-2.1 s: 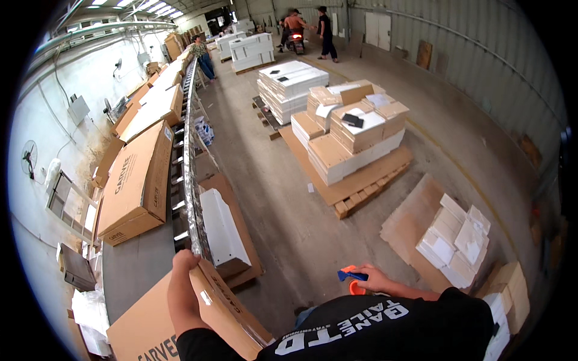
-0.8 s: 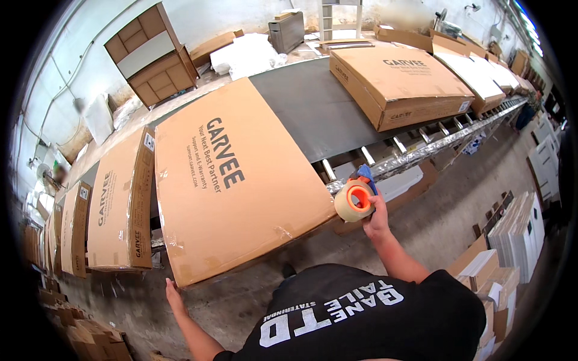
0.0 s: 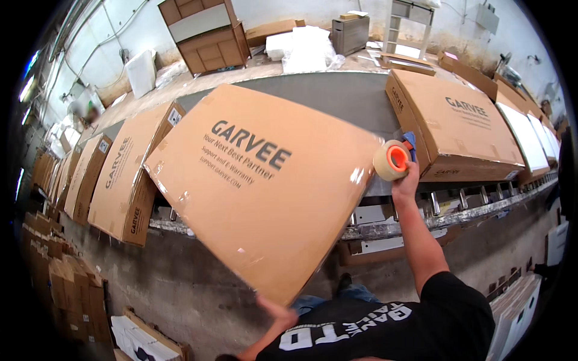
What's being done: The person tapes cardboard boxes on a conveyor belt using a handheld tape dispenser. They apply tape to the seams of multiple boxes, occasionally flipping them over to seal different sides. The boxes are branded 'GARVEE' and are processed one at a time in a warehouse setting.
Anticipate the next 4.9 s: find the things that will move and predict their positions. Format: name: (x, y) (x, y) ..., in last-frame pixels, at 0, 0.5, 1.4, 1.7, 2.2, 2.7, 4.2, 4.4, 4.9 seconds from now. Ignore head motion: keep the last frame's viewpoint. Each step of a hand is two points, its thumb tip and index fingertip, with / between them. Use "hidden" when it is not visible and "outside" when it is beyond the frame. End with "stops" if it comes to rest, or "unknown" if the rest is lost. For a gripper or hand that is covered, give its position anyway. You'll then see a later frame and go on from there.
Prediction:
blue and orange tape dispenser: (396, 157) (422, 257) (361, 276) (379, 287) (367, 286) (308, 301) (291, 337) (286, 358) (256, 347)
large GARVEE cardboard box: (262, 180) (283, 138) (302, 139) (302, 146) (278, 171) (285, 180) (248, 242) (247, 245) (235, 245)
left hand: (256, 291)/(266, 276) (353, 227)/(363, 211) (272, 151)/(267, 146) (248, 192)/(243, 190) (198, 227)/(190, 236) (196, 143)/(188, 148) (257, 315)/(262, 291) (256, 315)/(263, 293) (194, 284)/(197, 258)
right hand: (408, 162)/(405, 152) (434, 261)/(432, 242) (366, 284)/(379, 268) (390, 293)/(398, 278) (379, 294)/(383, 275) (315, 314)/(330, 296) (283, 339)/(299, 325) outside/(290, 350) (252, 345)/(264, 337)

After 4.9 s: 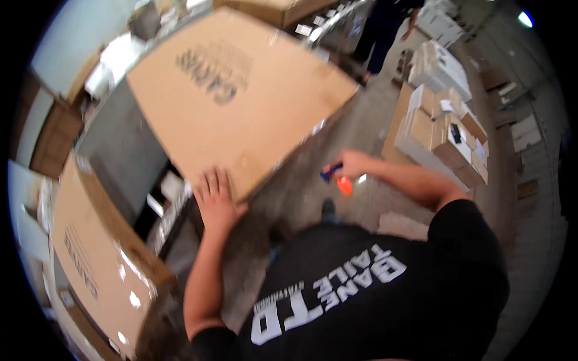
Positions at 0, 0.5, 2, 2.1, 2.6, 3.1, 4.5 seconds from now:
blue and orange tape dispenser: (340, 178) (264, 182) (364, 94) (355, 108) (366, 148) (376, 119) (189, 224)
large GARVEE cardboard box: (237, 99) (223, 109) (318, 58) (323, 55) (317, 51) (289, 61) (221, 107)
left hand: (244, 206)/(220, 170) (245, 204)/(208, 173) (339, 111)/(334, 89) (339, 113)/(334, 90) (338, 113)/(334, 90) (311, 117)/(312, 102) (142, 233)/(144, 224)
right hand: (336, 177)/(330, 168) (267, 192)/(264, 178) (369, 90)/(355, 87) (360, 102)/(345, 96) (365, 146)/(352, 141) (385, 111)/(370, 106) (189, 221)/(181, 204)

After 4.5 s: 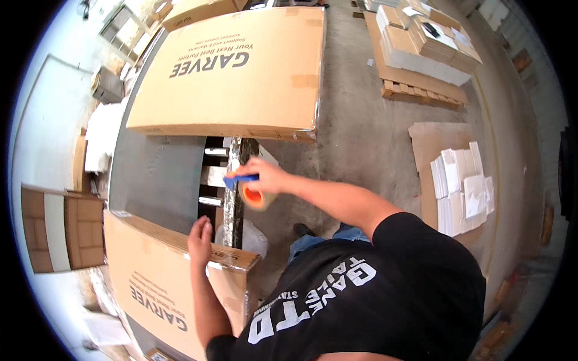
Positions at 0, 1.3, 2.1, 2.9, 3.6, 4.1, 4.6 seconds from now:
blue and orange tape dispenser: (251, 189) (394, 149) (408, 73) outside outside outside outside
large GARVEE cardboard box: (235, 72) (258, 45) (241, 38) (188, 35) stops
large GARVEE cardboard box: (203, 9) (203, 9) (203, 9) (203, 9) (227, 2) (235, 9) (233, 2)
left hand: (208, 225)/(206, 219) (318, 104)/(319, 90) (316, 30)/(309, 37) outside outside/(187, 1) (186, 2)/(180, 11) outside
right hand: (249, 186)/(235, 174) (395, 150)/(393, 139) (412, 72)/(413, 69) outside outside outside outside

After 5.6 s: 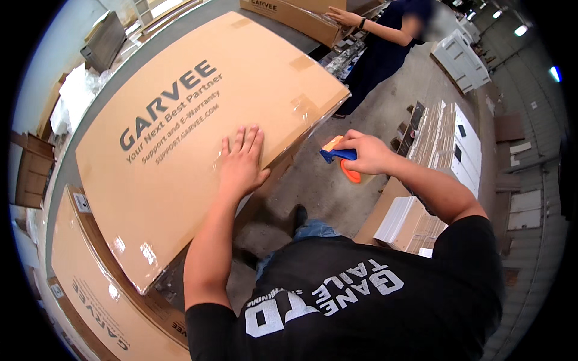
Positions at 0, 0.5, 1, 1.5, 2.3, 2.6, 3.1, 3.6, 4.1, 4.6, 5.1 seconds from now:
blue and orange tape dispenser: (346, 162) (326, 193) (280, 228) (240, 262) (197, 282) (214, 281) (200, 314) (184, 304) (175, 282) (215, 233) (272, 175)
large GARVEE cardboard box: (199, 131) (194, 128) (193, 138) (190, 142) (194, 125) (183, 137) stops
left hand: (265, 170)/(257, 131) (217, 213)/(201, 173) (206, 231)/(186, 201) (123, 254)/(117, 244) (130, 247)/(125, 239) (125, 264)/(112, 258) (173, 307)/(191, 300) (156, 304)/(167, 301) (147, 287)/(155, 292) (143, 296)/(147, 298) (141, 280)/(142, 295)
right hand: (344, 163)/(338, 150) (316, 191)/(311, 178) (271, 228)/(266, 209) (229, 261)/(227, 244) (191, 287)/(191, 269) (216, 285)/(211, 275) (230, 318)/(203, 327) (213, 306)/(187, 314) (199, 290)/(181, 287) (243, 244)/(228, 243) (285, 205)/(274, 202)

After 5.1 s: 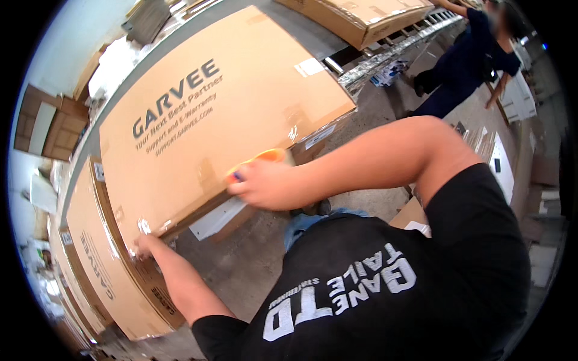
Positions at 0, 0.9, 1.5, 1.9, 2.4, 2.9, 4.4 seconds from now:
blue and orange tape dispenser: (257, 167) (352, 102) (360, 77) (337, 109) (345, 139) (404, 151) (341, 183)
large GARVEE cardboard box: (212, 122) (204, 123) (203, 127) (193, 122) (186, 114) (179, 129) (216, 155)
left hand: (136, 238)/(134, 251) (220, 190)/(210, 199) (162, 235)/(163, 247) (121, 212)/(122, 213) (247, 82)/(242, 72) (266, 35)/(252, 30) (288, 209)/(266, 183)
right hand: (264, 199)/(255, 193) (368, 118)/(359, 115) (371, 71)/(356, 68) (341, 110)/(324, 106) (361, 133)/(341, 133) (416, 148)/(401, 143) (333, 186)/(332, 171)

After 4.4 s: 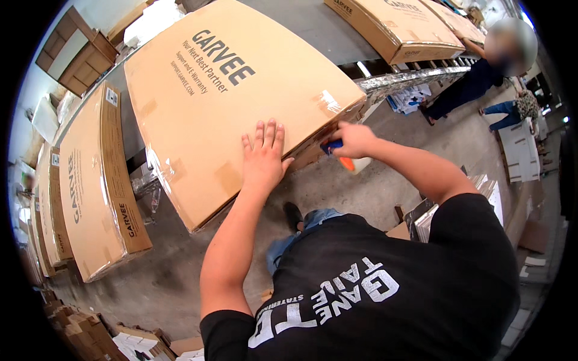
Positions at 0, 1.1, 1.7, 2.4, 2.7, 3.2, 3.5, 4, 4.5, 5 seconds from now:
blue and orange tape dispenser: (345, 155) (289, 208) (387, 121) (369, 157) (375, 100) (335, 150) (289, 185) (248, 214) (183, 250) (228, 266)
large GARVEE cardboard box: (235, 104) (218, 108) (272, 79) (289, 65) (283, 63) (257, 76) (235, 95) (209, 109) (189, 122) (194, 143)
left hand: (289, 159)/(278, 124) (233, 202)/(212, 168) (346, 114)/(338, 86) (339, 118)/(335, 90) (336, 120)/(337, 84) (368, 104)/(375, 102) (336, 127)/(335, 120) (271, 171)/(281, 166) (208, 232)/(221, 225) (195, 227)/(213, 230)
right hand: (337, 153)/(339, 142) (287, 221)/(285, 207) (396, 117)/(379, 107) (372, 153)/(358, 145) (384, 90)/(367, 88) (346, 150)/(347, 133) (300, 186)/(305, 164) (256, 218)/(266, 197) (185, 256)/(192, 239) (231, 270)/(238, 255)

